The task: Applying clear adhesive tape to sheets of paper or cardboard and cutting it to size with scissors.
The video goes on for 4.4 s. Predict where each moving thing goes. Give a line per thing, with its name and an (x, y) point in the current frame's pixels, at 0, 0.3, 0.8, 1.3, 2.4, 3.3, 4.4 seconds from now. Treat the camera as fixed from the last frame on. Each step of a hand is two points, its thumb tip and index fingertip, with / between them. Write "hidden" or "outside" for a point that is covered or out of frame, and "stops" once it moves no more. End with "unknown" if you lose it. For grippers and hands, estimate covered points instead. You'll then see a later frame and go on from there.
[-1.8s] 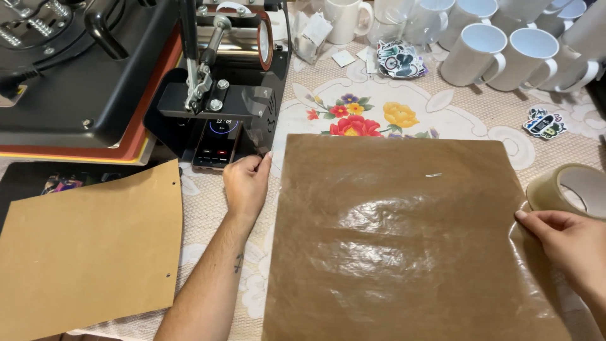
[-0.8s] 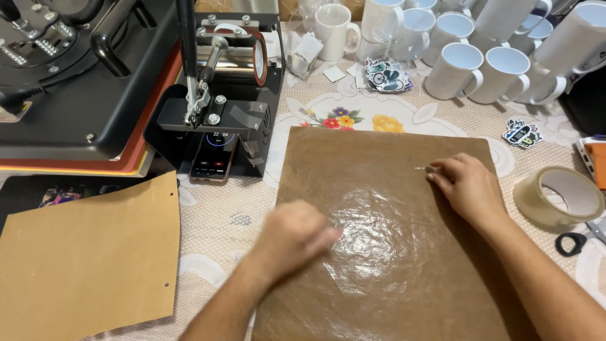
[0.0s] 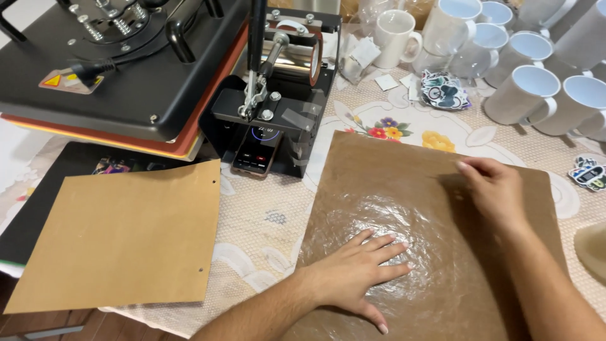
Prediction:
small scrap of clear tape: (458, 163) (324, 165) (285, 164) (287, 164) (293, 167) (297, 163) (297, 163)
left hand: (384, 332)/(410, 267) (383, 331)/(411, 268) (333, 277)/(353, 264) (272, 193)/(282, 165) (273, 196)/(285, 171) (281, 199)/(277, 195) outside/(387, 272)
right hand: (457, 166)/(457, 164) (333, 164)/(329, 163) (299, 194)/(297, 166) (305, 194)/(301, 177) (307, 194)/(304, 187) (351, 237)/(347, 225) (455, 203)/(463, 169)

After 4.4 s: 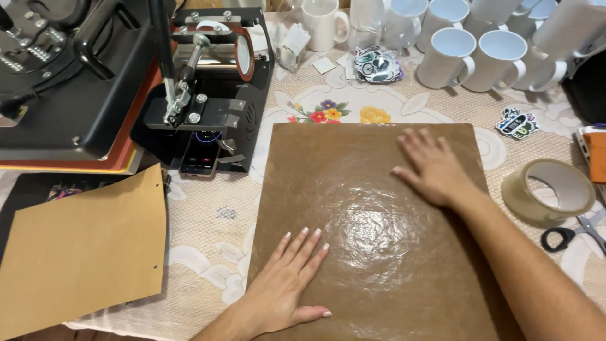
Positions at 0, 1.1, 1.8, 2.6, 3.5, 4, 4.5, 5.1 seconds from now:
tan hole-punched paper sheet: (85, 251) (139, 280) (364, 268) (350, 259) (390, 245) (387, 241) (378, 242) (378, 242)
orange cloth: (597, 156) (597, 156) (597, 156) (597, 156) (597, 156) (590, 153) (571, 145) (345, 200)
left hand: (333, 313)/(328, 247) (157, 327)/(148, 308) (445, 316)/(448, 293) (220, 279)/(217, 258) (301, 237)/(293, 213) (299, 259)/(296, 245) (351, 340)/(369, 310) (324, 325)/(348, 315)

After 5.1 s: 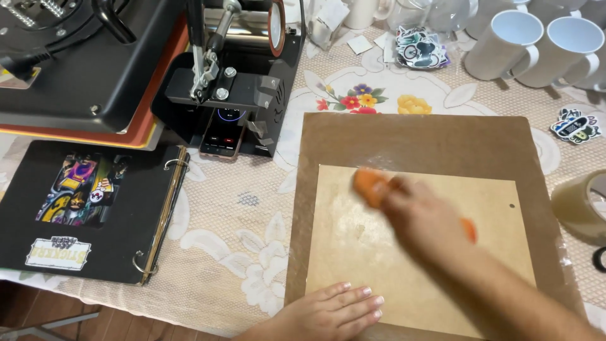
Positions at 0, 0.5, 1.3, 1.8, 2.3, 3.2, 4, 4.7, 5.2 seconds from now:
roll of clear packing tape: (584, 206) (584, 206) (584, 206) (584, 206) (584, 206) (584, 206) (553, 175) (466, 246) (454, 247)
orange cloth: (388, 194) (406, 235) (374, 251) (466, 170) (492, 228) outside hidden hidden hidden
black-handled scissors: (600, 259) (600, 259) (600, 259) (600, 259) (600, 259) outside outside stops
left hand: (351, 321)/(377, 313) (362, 302)/(361, 251) (333, 292)/(314, 199) (333, 296)/(317, 202) (327, 299)/(321, 201) (316, 293)/(309, 198) (313, 290)/(317, 201) (422, 257)/(433, 227) (418, 243)/(418, 239)
right hand: (394, 208)/(379, 190) (391, 266)/(371, 237) (356, 285)/(335, 254) (444, 192)/(436, 163) (470, 257)/(460, 220) (574, 250)/outside (562, 218)/(568, 189) (462, 281)/(455, 268) (465, 287)/(455, 268)

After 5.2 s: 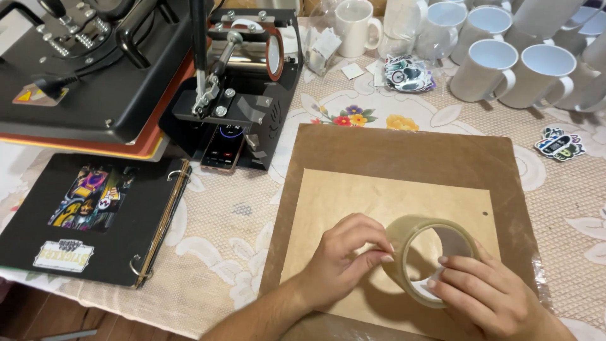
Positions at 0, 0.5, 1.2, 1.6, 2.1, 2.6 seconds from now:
tan hole-punched paper sheet: (390, 248) (390, 248) (390, 248) (390, 248) (387, 255) (389, 264)
roll of clear packing tape: (429, 260) (417, 255) (412, 253) (415, 285) (539, 202) (523, 234)
left hand: (391, 253)/(391, 250) (379, 245)/(380, 247) (374, 227)/(377, 225) (382, 235)/(384, 238) (385, 338)/(389, 263) (392, 238)/(404, 234)
right hand: (446, 304)/(436, 284) (436, 300)/(431, 277) (412, 302)/(429, 257) (422, 286)/(440, 283) (509, 227)/(532, 216) (484, 245)/(496, 199)

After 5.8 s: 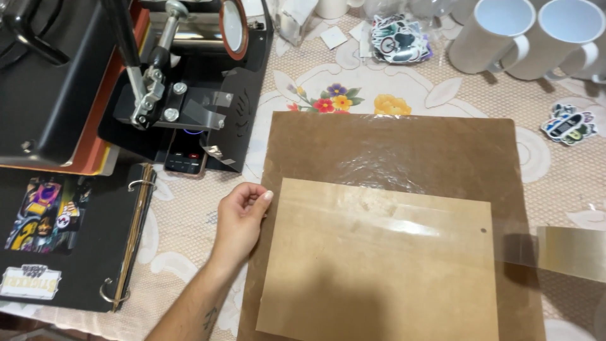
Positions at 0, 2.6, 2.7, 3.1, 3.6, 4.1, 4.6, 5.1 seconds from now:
roll of clear packing tape: hidden hidden hidden hidden (559, 235) (555, 232) (539, 230) (531, 230)
left hand: (267, 195)/(267, 195) (278, 189)/(251, 185) (278, 189)/(251, 185) (278, 189)/(252, 186) (275, 190)/(248, 188) (276, 190)/(248, 190) (276, 191)/(249, 191) (279, 197)/(265, 198)

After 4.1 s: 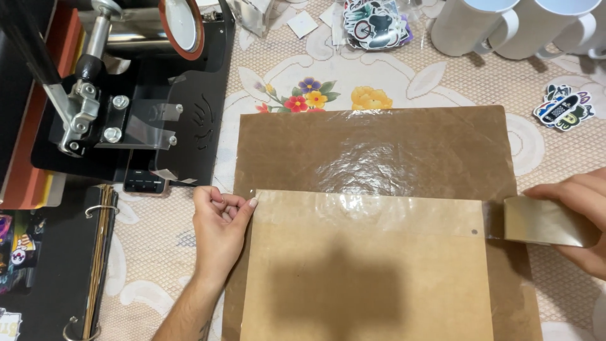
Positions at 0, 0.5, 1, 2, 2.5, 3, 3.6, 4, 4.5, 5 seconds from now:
roll of clear packing tape: (549, 222) (533, 221) (525, 220) (553, 223) (553, 223) (553, 223) (553, 223) (553, 223) (547, 221) (552, 210)
left hand: (252, 200)/(220, 203) (252, 202)/(221, 205) (256, 207)/(240, 209) (312, 257)/(287, 196) (312, 257)/(285, 199) (313, 256)/(284, 198) (313, 255)/(284, 198) (316, 266)/(293, 204) (559, 228)/(546, 187) (571, 215)/(563, 210)
right hand: (545, 240)/(531, 194) (537, 229)/(514, 196) (533, 230)/(509, 199) (412, 251)/(413, 234) (341, 261)/(326, 210) (446, 258)/(440, 208) (475, 272)/(467, 222) (601, 306)/(590, 285) outside (493, 294)/(496, 261)

